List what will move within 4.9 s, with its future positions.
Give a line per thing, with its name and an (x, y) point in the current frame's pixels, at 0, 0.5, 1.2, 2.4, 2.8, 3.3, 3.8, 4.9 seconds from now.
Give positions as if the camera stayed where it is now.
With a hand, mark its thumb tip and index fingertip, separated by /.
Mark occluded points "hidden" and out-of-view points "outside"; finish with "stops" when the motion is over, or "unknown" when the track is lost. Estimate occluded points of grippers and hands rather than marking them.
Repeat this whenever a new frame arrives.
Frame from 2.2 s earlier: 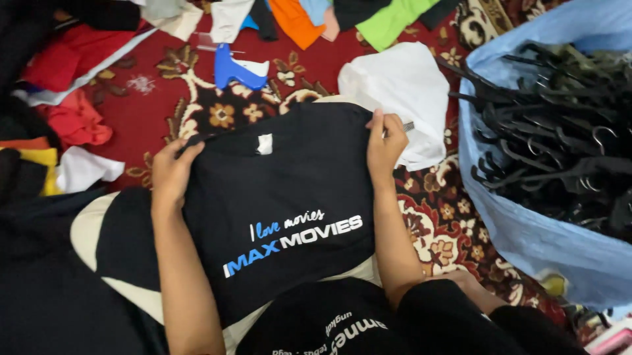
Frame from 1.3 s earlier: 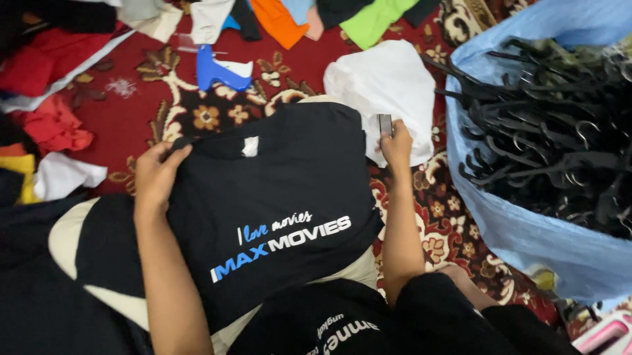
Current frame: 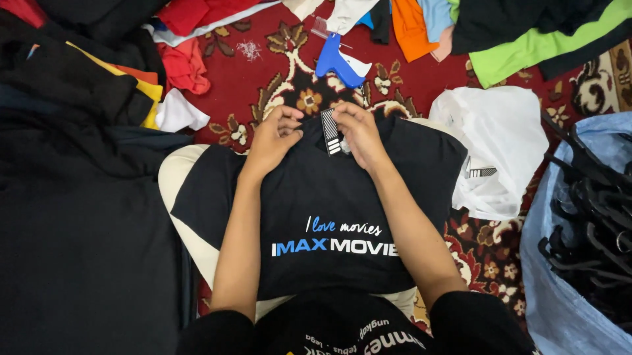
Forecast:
black and white striped tag: (331, 133) (332, 142) (331, 151) (320, 147) (317, 144) (315, 144) (315, 143) (310, 132)
blue and white tagging gun: (339, 62) (339, 62) (339, 62) (339, 62) (339, 62) (339, 62) (328, 71) (363, 127)
left hand: (300, 133)/(301, 116) (291, 144)/(303, 119) (306, 139)/(303, 117) (312, 134)/(301, 118) (311, 130)/(306, 119) (314, 132)/(308, 127) (312, 134)/(307, 127) (304, 123)/(301, 116)
right hand: (331, 113)/(332, 112) (327, 123)/(328, 123) (323, 139)/(322, 134) (317, 128)/(324, 106) (318, 129)/(318, 120) (327, 124)/(322, 116) (334, 97)/(343, 71) (353, 112)/(345, 128)

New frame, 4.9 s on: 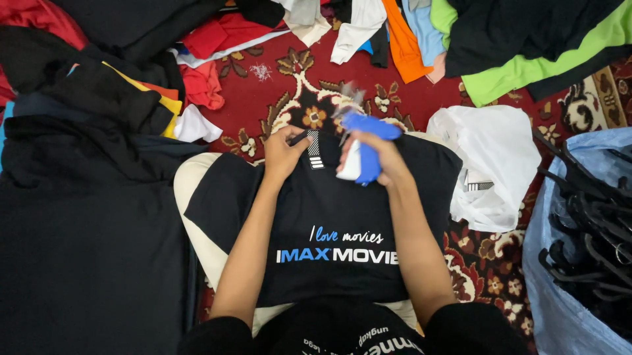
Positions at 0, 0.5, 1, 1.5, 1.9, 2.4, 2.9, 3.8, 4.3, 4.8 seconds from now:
black and white striped tag: (315, 150) (314, 150) (315, 150) (316, 151) (317, 153) hidden hidden (327, 158) (332, 166) (332, 160)
blue and white tagging gun: (364, 142) (342, 153) (341, 152) (340, 153) (341, 154) (343, 154) (347, 160) stops
left hand: (310, 141)/(307, 134) (310, 138)/(306, 132) (309, 139)/(306, 130) (311, 138)/(306, 134) (311, 140)/(305, 137) (299, 134)/(313, 136) (319, 147)/(318, 137) (323, 142)/(322, 136) (328, 148)/(326, 140) (328, 145)/(326, 134)
right hand: (356, 130)/(348, 144) (327, 144)/(328, 156) (322, 144)/(324, 154) (319, 145)/(323, 154) (318, 151)/(323, 153) (325, 152)/(324, 153) (336, 152)/(328, 167) (336, 146)/(333, 150) (346, 145)/(340, 158) (344, 148)/(338, 157)

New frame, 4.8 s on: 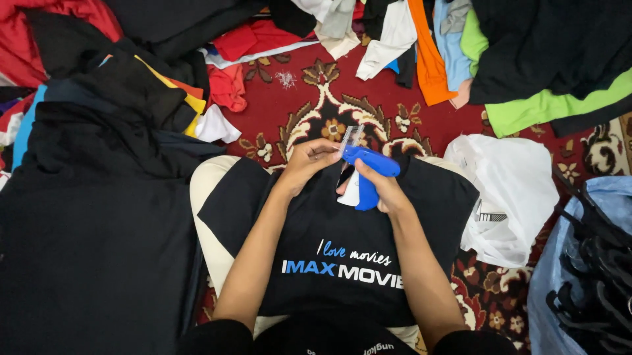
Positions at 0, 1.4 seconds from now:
right hand: (358, 160)/(349, 168) (356, 171)/(346, 184)

